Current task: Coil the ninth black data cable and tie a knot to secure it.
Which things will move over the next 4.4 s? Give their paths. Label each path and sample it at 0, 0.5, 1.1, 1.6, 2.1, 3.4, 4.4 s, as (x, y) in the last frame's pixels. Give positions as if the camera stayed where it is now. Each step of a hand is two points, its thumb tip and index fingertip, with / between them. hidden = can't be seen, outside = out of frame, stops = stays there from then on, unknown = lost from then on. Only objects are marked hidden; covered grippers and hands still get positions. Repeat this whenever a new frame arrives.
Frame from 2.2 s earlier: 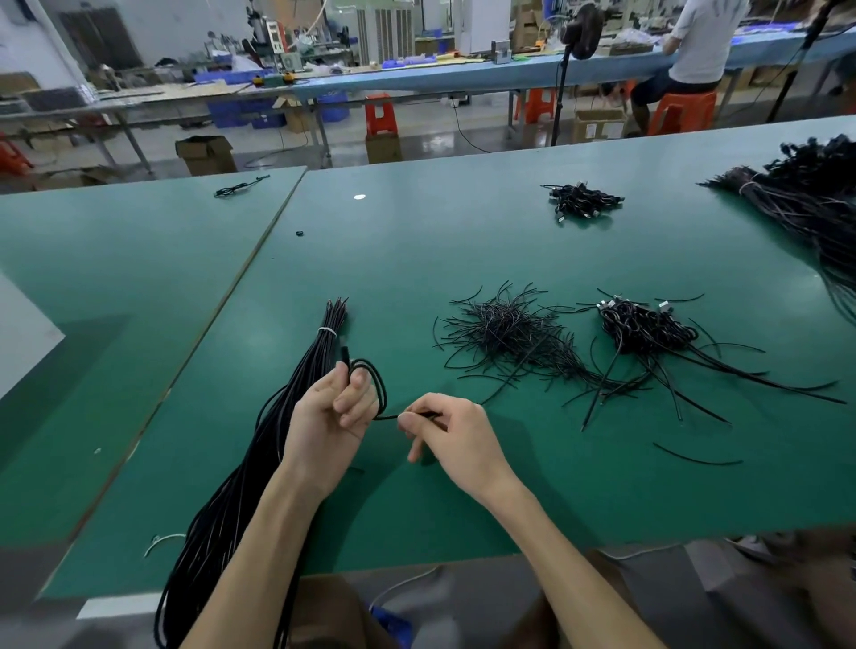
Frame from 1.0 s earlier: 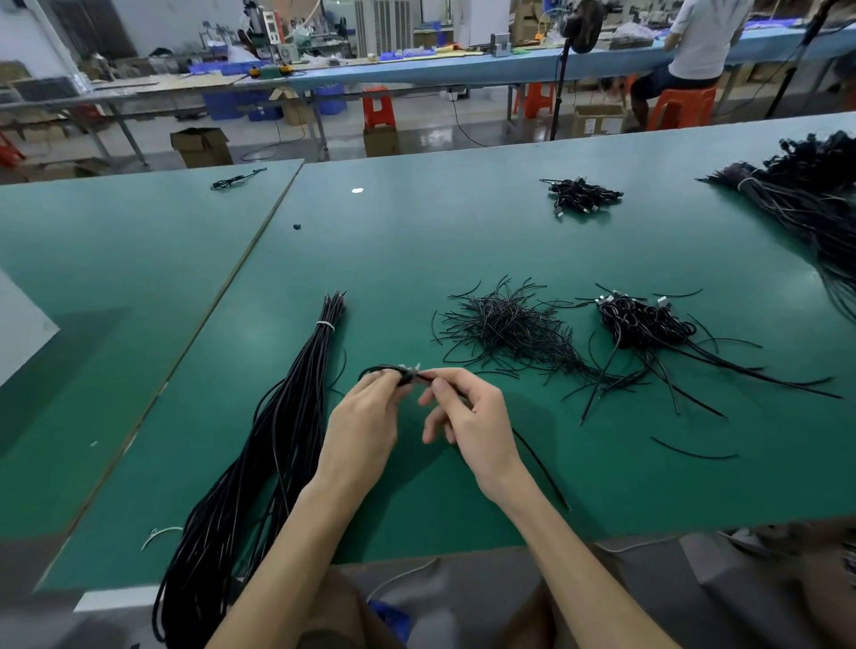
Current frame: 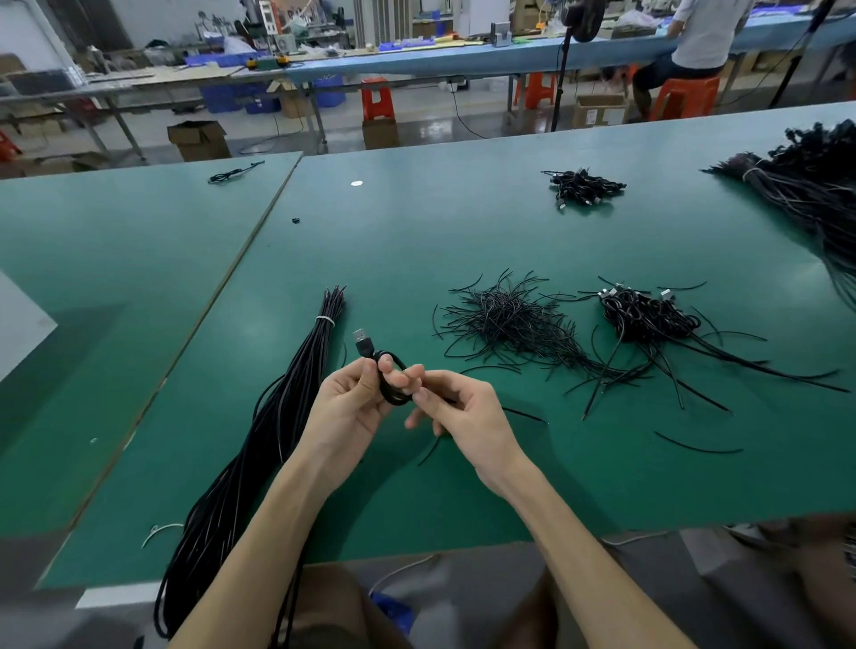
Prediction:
black USB data cable: (391, 380) (398, 373) (401, 373) (407, 374) (399, 377) (401, 388) (446, 374)
left hand: (375, 358)/(398, 372) (378, 363)/(396, 381) (396, 379)/(405, 385) (397, 377)/(406, 374) (411, 393)/(406, 363) (420, 394)/(418, 389) (436, 441)/(426, 443)
right hand: (413, 391)/(403, 377) (417, 387)/(418, 376) (410, 393)/(412, 351) (415, 395)/(419, 349) (422, 396)/(415, 350) (427, 403)/(432, 395) (475, 389)/(465, 401)

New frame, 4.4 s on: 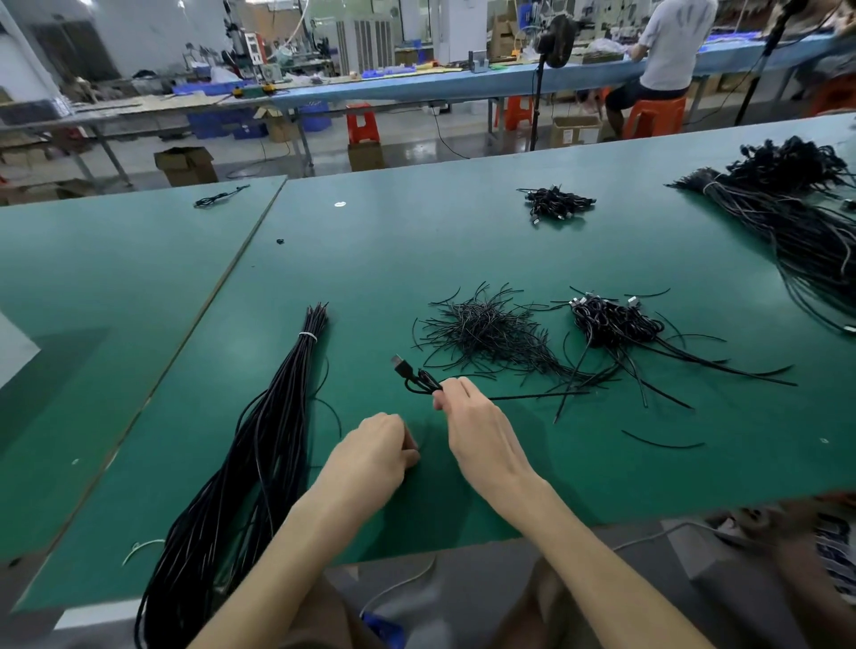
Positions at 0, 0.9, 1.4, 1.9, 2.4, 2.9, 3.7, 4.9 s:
black USB data cable: (423, 383) (423, 382) (424, 382) (412, 394) (414, 396) (418, 392) (420, 398) (433, 399)
left hand: (416, 449)/(406, 452) (439, 402)/(432, 409) (431, 403)/(418, 392) (425, 411)/(423, 364) (425, 412)/(428, 400) (424, 407)/(426, 404) (421, 414)/(429, 409) (430, 412)/(433, 406)
right hand: (451, 396)/(442, 408) (448, 398)/(447, 417) (441, 390)/(446, 419) (430, 400)/(437, 427) (430, 401)/(424, 418) (436, 389)/(432, 422) (434, 380)/(429, 429) (445, 380)/(448, 427)

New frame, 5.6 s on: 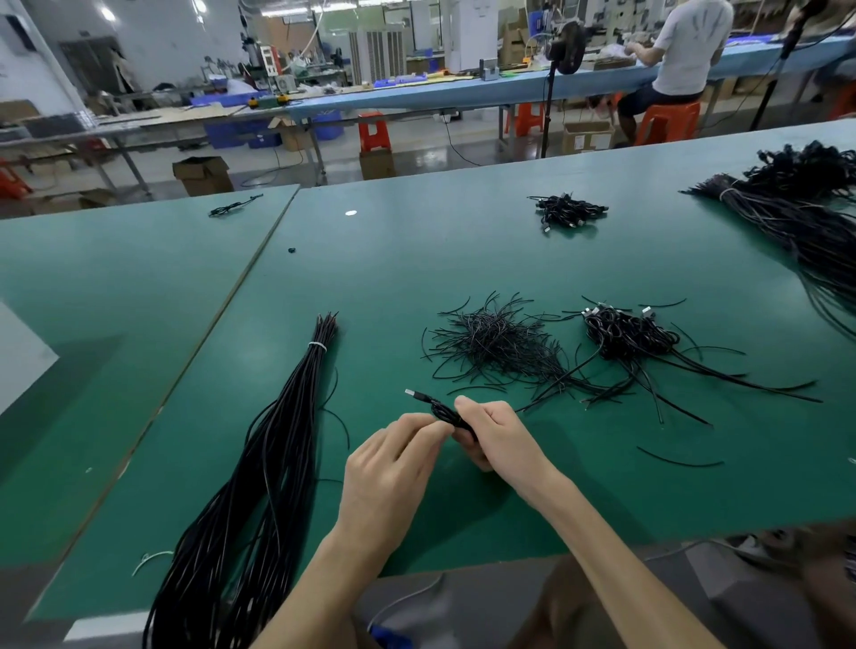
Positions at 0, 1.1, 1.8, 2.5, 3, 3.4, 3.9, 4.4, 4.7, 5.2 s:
black USB data cable: (448, 416) (439, 416) (449, 400) (453, 408) (457, 432) (448, 431) (450, 430) (444, 418) stops
left hand: (433, 431)/(438, 425) (436, 427)/(431, 432) (442, 412)/(443, 433) (438, 416)/(443, 429) (442, 435)/(437, 453) (431, 424)/(431, 439) (432, 407)/(431, 424) (438, 416)/(437, 440) (441, 427)/(443, 454) (442, 427)/(441, 440)
right hand: (458, 399)/(469, 443) (443, 401)/(447, 450) (453, 405)/(444, 428) (457, 398)/(438, 415) (450, 413)/(441, 410) (440, 441)/(443, 423) (446, 415)/(446, 418) (439, 431)/(439, 425) (452, 433)/(442, 423) (464, 417)/(447, 413)

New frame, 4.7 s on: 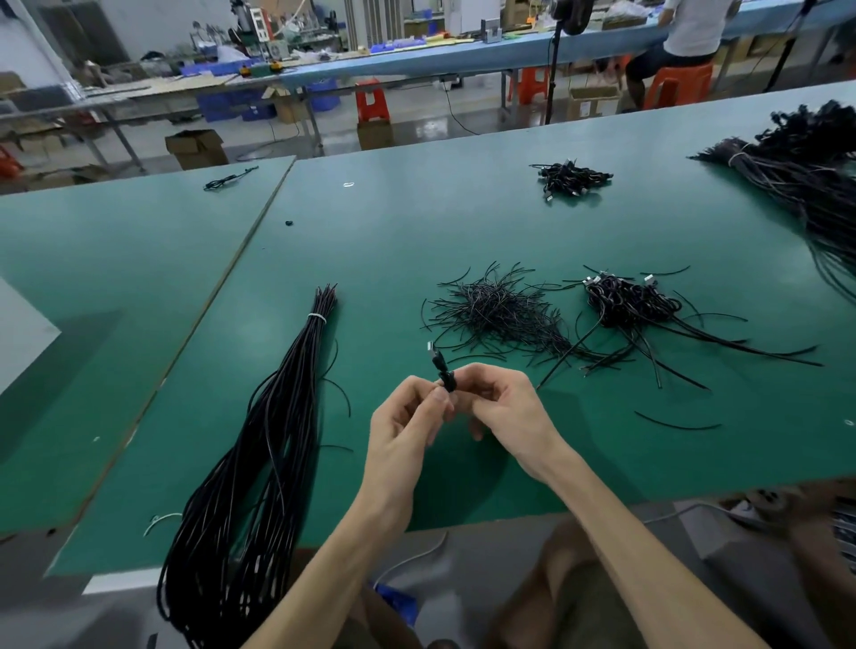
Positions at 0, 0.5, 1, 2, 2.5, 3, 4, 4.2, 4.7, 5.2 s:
black USB data cable: (447, 380) (447, 386) (451, 390) (463, 393) (448, 383) (459, 395) (440, 386) stops
left hand: (440, 390)/(443, 416) (442, 392)/(441, 404) (441, 369)/(433, 392) (456, 401)/(452, 419) (448, 400)/(451, 414) (444, 385)/(443, 405) (418, 370)/(436, 392) (432, 374)/(450, 379) (440, 385)/(451, 385) (441, 370)/(424, 396)
right hand: (451, 398)/(442, 388) (463, 382)/(447, 378) (454, 378)/(453, 366) (455, 407)/(444, 378) (451, 383)/(449, 360) (458, 399)/(456, 385) (453, 394)/(453, 380) (453, 397)/(451, 385) (452, 399)/(452, 390) (442, 400)/(447, 399)

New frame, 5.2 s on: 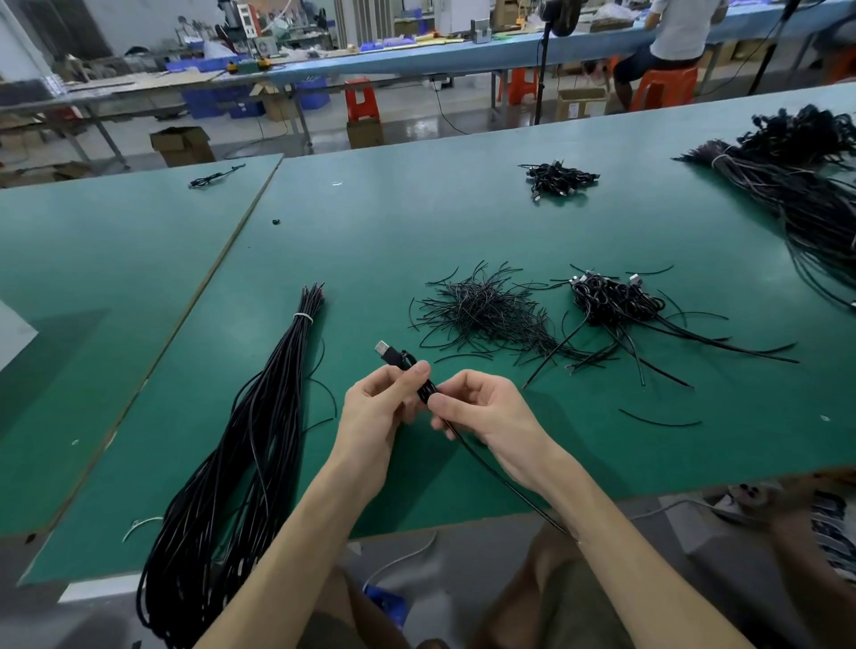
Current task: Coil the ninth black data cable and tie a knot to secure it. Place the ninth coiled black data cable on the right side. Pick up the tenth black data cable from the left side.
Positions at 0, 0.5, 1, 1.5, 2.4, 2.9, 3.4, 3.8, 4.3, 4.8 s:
black USB data cable: (420, 381) (423, 379) (446, 338) (562, 289) (652, 301) stops
black USB data cable: hidden hidden hidden hidden hidden hidden hidden hidden (320, 379) (319, 408)
left hand: (427, 369)/(410, 396) (422, 367)/(430, 378) (449, 321)/(445, 343) (559, 274)/(551, 295) (432, 313)/(447, 304) (291, 351)/(273, 350) (279, 363)/(264, 369) (279, 366)/(280, 372) (325, 376)/(322, 395) (318, 414)/(309, 425)
right hand: (429, 400)/(434, 399) (436, 392)/(437, 397) (427, 401)/(428, 405) (442, 418)/(428, 415) (431, 399)/(429, 404) (431, 400)/(427, 405) (437, 403)/(432, 406) stops

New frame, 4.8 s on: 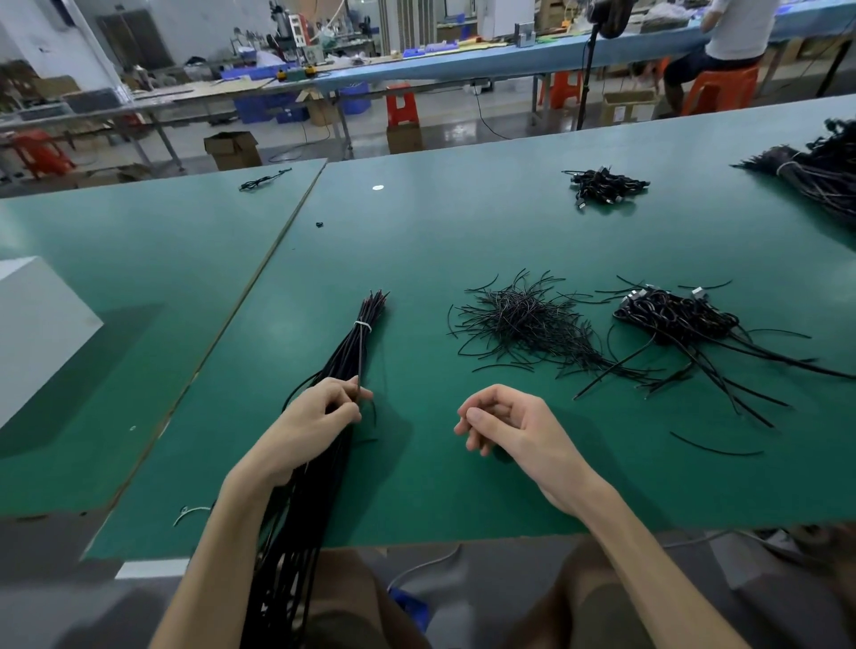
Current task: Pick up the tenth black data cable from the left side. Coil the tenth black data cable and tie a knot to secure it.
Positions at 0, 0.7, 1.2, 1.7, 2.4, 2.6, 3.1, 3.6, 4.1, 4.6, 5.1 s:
black USB data cable: (354, 408) (474, 405) (412, 439) (475, 287) (536, 370) (535, 366) (502, 396) (519, 388) (514, 389) (515, 376) (515, 371)
left hand: (353, 415)/(344, 425) (477, 412)/(468, 424) (435, 419)/(433, 443) (463, 220)/(482, 219) (528, 357)/(526, 373) (493, 365)/(506, 390) (405, 320)/(427, 330) (384, 325)/(398, 351) (393, 328)/(417, 351) (400, 332)/(400, 357) (480, 363)/(461, 422)
right hand: (471, 414)/(464, 416) (479, 396)/(471, 409) (516, 365)/(491, 384) (460, 417)/(441, 418) (521, 370)/(502, 381) (545, 363)/(523, 365) (497, 393)/(483, 391) (495, 388)/(537, 328) (480, 403)/(488, 369) (471, 401)/(465, 412) (474, 405)/(466, 413)

